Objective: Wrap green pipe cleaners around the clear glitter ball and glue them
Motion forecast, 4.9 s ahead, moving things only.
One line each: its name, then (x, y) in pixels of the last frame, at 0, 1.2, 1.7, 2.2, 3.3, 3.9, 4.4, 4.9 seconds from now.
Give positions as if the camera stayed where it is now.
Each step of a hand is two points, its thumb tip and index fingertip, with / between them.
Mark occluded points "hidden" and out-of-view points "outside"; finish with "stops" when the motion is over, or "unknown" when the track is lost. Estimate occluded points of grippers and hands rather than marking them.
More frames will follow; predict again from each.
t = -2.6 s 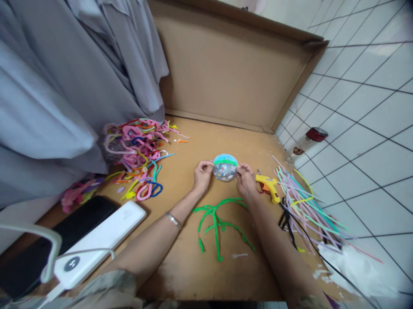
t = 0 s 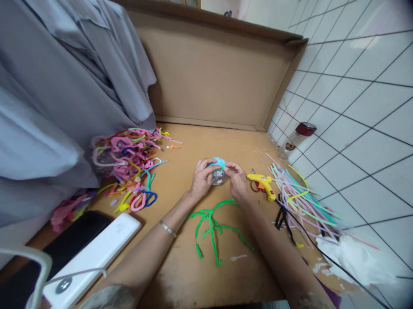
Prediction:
right hand: (224, 168)/(227, 166) (225, 169)/(226, 167) (225, 170)/(227, 169) (226, 169)/(227, 168) (231, 169)/(227, 170) (230, 168)/(224, 168) (231, 169)/(229, 166) (232, 164)/(227, 160)

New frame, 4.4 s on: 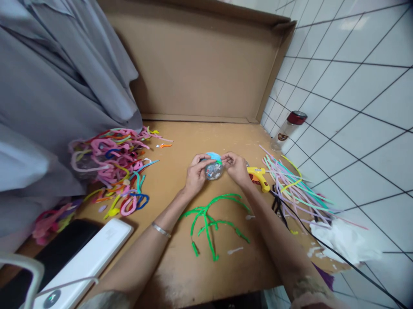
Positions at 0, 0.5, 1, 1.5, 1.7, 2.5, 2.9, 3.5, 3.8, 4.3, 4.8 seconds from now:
left hand: (205, 166)/(216, 163) (206, 167)/(218, 164) (208, 161)/(208, 157) (210, 162)/(211, 160) (210, 163)/(210, 162) (203, 162)/(204, 165) (204, 166)/(203, 168) (205, 165)/(202, 168) (204, 164)/(199, 164) stops
right hand: (223, 164)/(221, 161) (223, 158)/(219, 155) (216, 161)/(215, 156) (216, 163)/(213, 161) (217, 162)/(215, 161) (219, 161)/(218, 159) (218, 161)/(218, 159) (218, 161)/(217, 160) (217, 161)/(216, 160) (216, 162)/(214, 161) (218, 163)/(210, 165)

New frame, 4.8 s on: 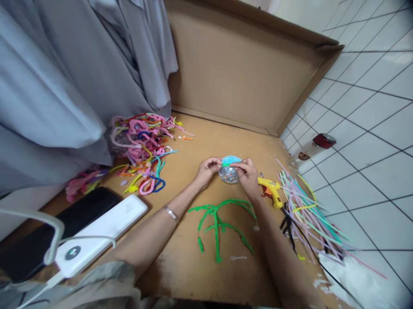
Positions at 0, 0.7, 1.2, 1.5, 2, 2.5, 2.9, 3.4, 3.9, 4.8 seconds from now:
short green pipe cleaner: (227, 165) (228, 165) (229, 165) (228, 165) (231, 167) (235, 168) (233, 167) (229, 164) stops
left hand: (223, 167)/(219, 165) (223, 165)/(221, 164) (224, 166)/(220, 162) (224, 166)/(221, 162) (223, 167)/(222, 163) (221, 163)/(223, 160) (225, 165)/(227, 161) (226, 166)/(226, 160) (227, 165)/(229, 160) (223, 162)/(223, 161)
right hand: (236, 168)/(229, 168) (234, 169)/(228, 167) (233, 168)/(229, 166) (233, 166)/(231, 164) (231, 166)/(231, 165) (231, 166)/(230, 165) (229, 167)/(228, 164) (238, 163)/(238, 157) (240, 163)/(241, 157) (240, 166)/(239, 169)

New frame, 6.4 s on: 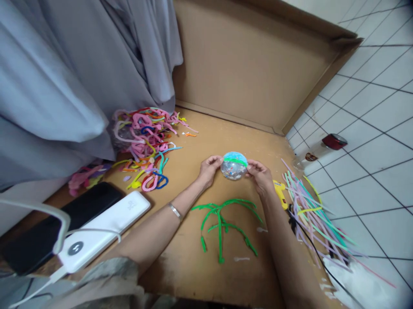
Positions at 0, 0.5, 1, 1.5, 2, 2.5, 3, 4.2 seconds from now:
left hand: (226, 159)/(221, 161) (223, 158)/(222, 160) (224, 160)/(222, 161) (220, 161)/(225, 162) stops
right hand: (246, 166)/(247, 162) (246, 167)/(248, 163) (245, 166)/(248, 163) (244, 167)/(246, 165) (244, 168)/(243, 166) (244, 168)/(242, 167) (237, 166)/(242, 170) (251, 158)/(244, 165)

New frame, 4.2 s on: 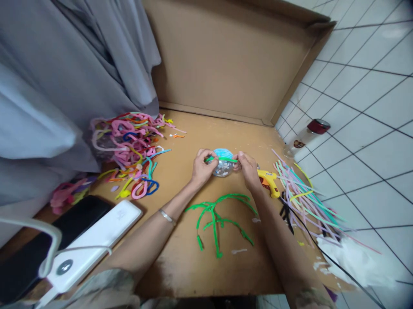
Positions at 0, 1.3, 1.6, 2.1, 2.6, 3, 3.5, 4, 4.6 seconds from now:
left hand: (215, 159)/(216, 159) (218, 160)/(219, 160) (219, 159)/(219, 159) (224, 164)/(219, 155) (225, 164)/(220, 156) (219, 159)/(220, 155) stops
right hand: (239, 151)/(233, 160) (234, 164)/(235, 164) (235, 164)/(235, 164) (236, 163)/(235, 163) stops

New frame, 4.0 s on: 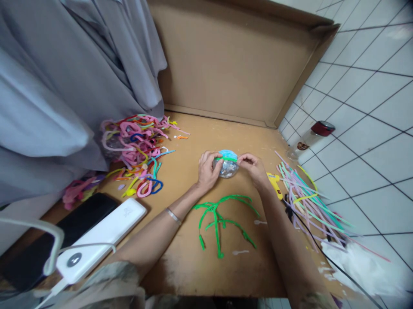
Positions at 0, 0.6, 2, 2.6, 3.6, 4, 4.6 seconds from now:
short green pipe cleaner: (228, 159) (228, 158) (231, 150) (228, 151) (226, 159) stops
left hand: (222, 160)/(222, 158) (222, 160)/(222, 157) (218, 147)/(214, 157) (214, 149)/(210, 155) (212, 158)/(209, 160) (216, 159)/(212, 162) (214, 157)/(212, 163)
right hand: (237, 162)/(238, 163) (237, 162)/(238, 162) (247, 154)/(245, 156) (245, 155)/(245, 157) (240, 161)/(240, 163) stops

